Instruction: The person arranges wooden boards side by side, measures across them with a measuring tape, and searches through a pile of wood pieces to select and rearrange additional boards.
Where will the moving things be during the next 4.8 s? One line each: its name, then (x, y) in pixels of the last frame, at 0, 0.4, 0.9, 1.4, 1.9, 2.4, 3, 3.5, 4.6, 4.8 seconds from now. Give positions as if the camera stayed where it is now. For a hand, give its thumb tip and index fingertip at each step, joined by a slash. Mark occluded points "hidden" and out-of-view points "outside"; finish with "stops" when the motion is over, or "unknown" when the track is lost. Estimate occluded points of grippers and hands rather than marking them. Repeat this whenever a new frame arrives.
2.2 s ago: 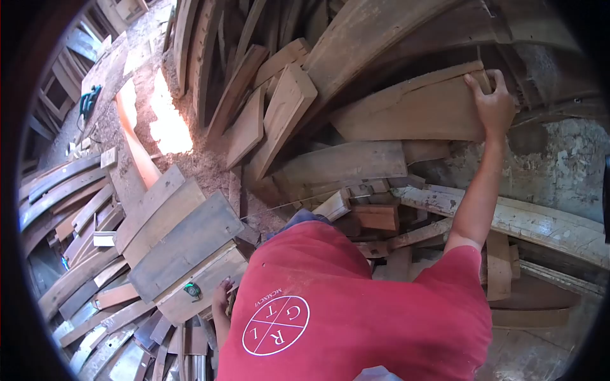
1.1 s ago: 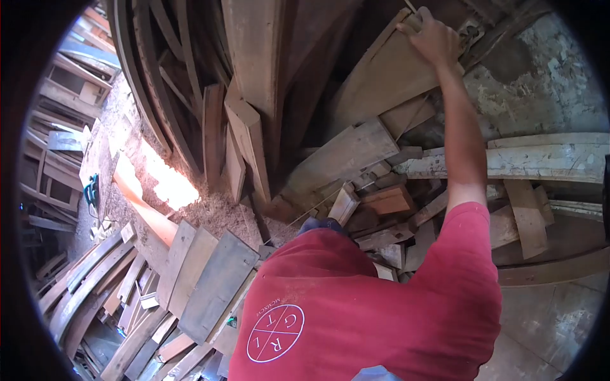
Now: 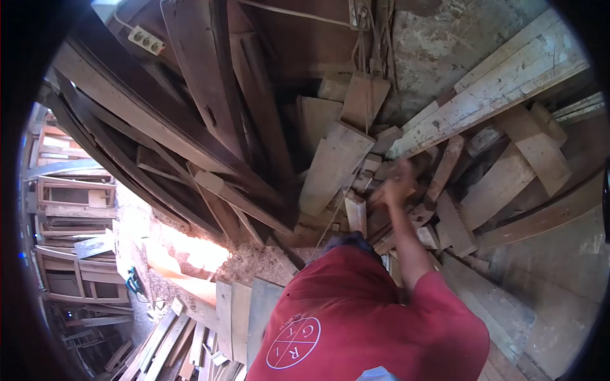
left hand: (272, 307)/(274, 305) (267, 269)/(268, 267) (303, 224)/(304, 219) (284, 231)/(284, 226) (269, 286)/(269, 284) (267, 277)/(269, 278) (268, 289)/(268, 290) (282, 292)/(277, 290) outside outside
right hand: (395, 169)/(399, 160) (462, 102)/(483, 120) (459, 102)/(475, 113) (460, 105)/(475, 113) (469, 97)/(488, 109) (474, 110)/(484, 118) (475, 118)/(481, 127) (468, 98)/(485, 106) (277, 349)/(273, 345) (302, 354)/(297, 351)

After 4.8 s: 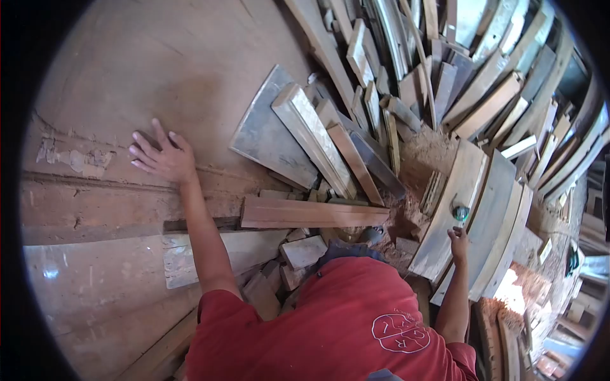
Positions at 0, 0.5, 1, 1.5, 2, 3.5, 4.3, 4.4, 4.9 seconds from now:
left hand: (171, 130)/(156, 118) (175, 126)/(162, 114) (175, 124)/(158, 117) (188, 96)/(170, 89) (353, 11)/(350, 5) outside outside stops
right hand: (450, 231)/(455, 228) (437, 239)/(448, 237) (461, 207)/(470, 204) (485, 131)/(491, 128) (478, 132)/(482, 133) outside outside outside outside

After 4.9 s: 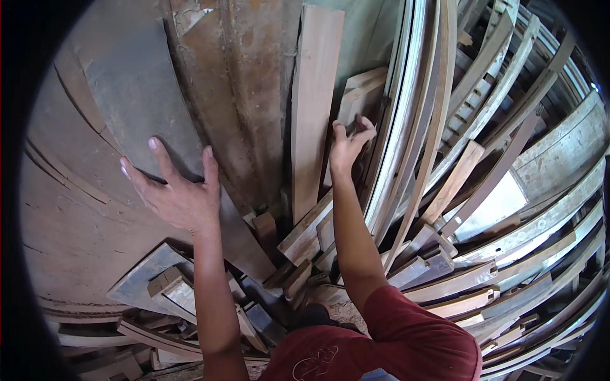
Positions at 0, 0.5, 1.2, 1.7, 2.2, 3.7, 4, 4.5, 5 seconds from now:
left hand: (207, 145)/(155, 132) (213, 146)/(158, 134) (215, 152)/(161, 143) (262, 154)/(210, 141) (486, 217)/(486, 210) outside outside outside outside
right hand: (337, 124)/(358, 118) (313, 263)/(315, 248) (392, 339)/(394, 339) (363, 362)/(362, 363) (426, 359)/(426, 359) outside outside outside outside

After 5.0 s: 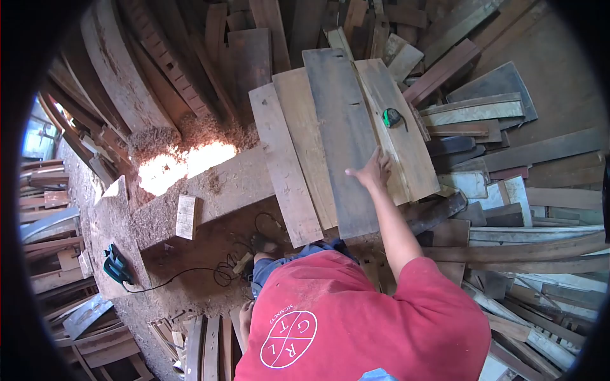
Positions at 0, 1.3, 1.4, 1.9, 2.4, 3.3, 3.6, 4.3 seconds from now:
dark gray weathered board: (344, 141) (315, 148) (308, 150) (297, 160) (249, 193) (234, 184) (241, 193) (230, 196)
wide yellowish-tan board: (307, 148) (307, 148) (307, 148) (307, 148) (307, 148) (325, 160) stops
left hand: (253, 301)/(251, 299) (266, 195)/(272, 190) (283, 178)/(288, 172) (283, 193)/(281, 181) (227, 216)/(235, 212) (202, 195)/(210, 191) (210, 208)/(221, 205) (221, 241)/(225, 237)
right hand: (351, 174)/(384, 149) (319, 235)/(332, 220) (313, 240)/(327, 223) (324, 216)/(340, 200) (351, 216)/(374, 216) (353, 234)/(352, 231) (355, 223)/(368, 215) unknown

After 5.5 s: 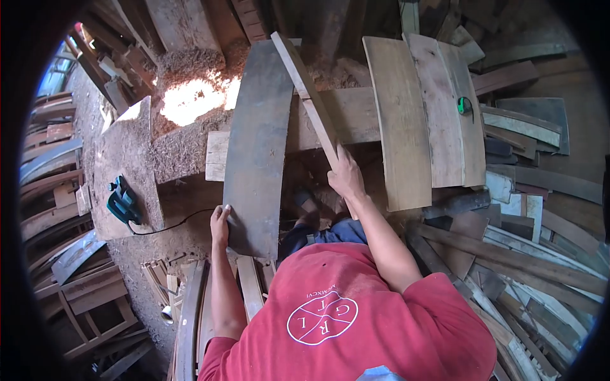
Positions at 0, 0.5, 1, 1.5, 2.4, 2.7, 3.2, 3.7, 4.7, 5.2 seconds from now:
dark gray weathered board: (259, 148) (261, 138) (259, 133) (259, 133) (259, 133) (259, 133) (259, 133) (259, 133) (265, 146) (344, 120)
narrow pale board with pencil lines: (315, 110) (344, 117) (348, 125) (355, 117) (370, 118) (375, 118) (371, 115) (357, 130) (468, 126) (493, 155)
left hand: (228, 205)/(231, 208) (238, 202)/(219, 193) (282, 183)/(262, 166) (368, 131)/(361, 112) unknown
right hand: (334, 167)/(342, 140) (356, 155)/(367, 134) (367, 156)/(376, 138) (436, 194)/(454, 187) (432, 189)/(433, 188) (437, 182)/(430, 178) (434, 180)/(428, 177) (452, 194)/(455, 189) (468, 137)/(469, 128) (496, 162)/(498, 153)

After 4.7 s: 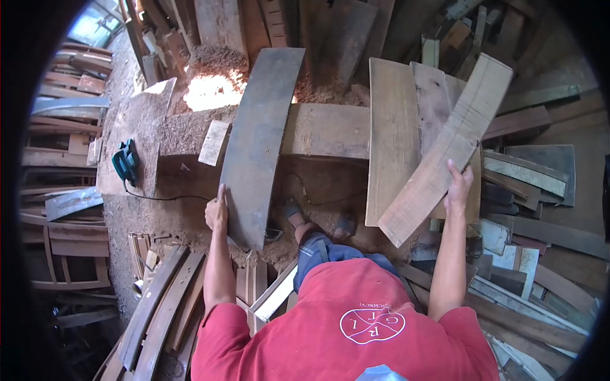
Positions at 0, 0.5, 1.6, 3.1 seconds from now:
dark gray weathered board: (259, 146) (336, 136) (344, 143) (340, 139)
narrow pale board with pencil lines: (453, 150) (480, 186) (496, 191) (386, 139)
left hand: (224, 185)/(222, 202) (305, 174)/(296, 189) (325, 188)/(312, 202) (318, 184)/(317, 169)
right hand: (450, 161)/(454, 153) (481, 192)/(486, 185) (490, 210)/(495, 203) (398, 152)/(394, 149)

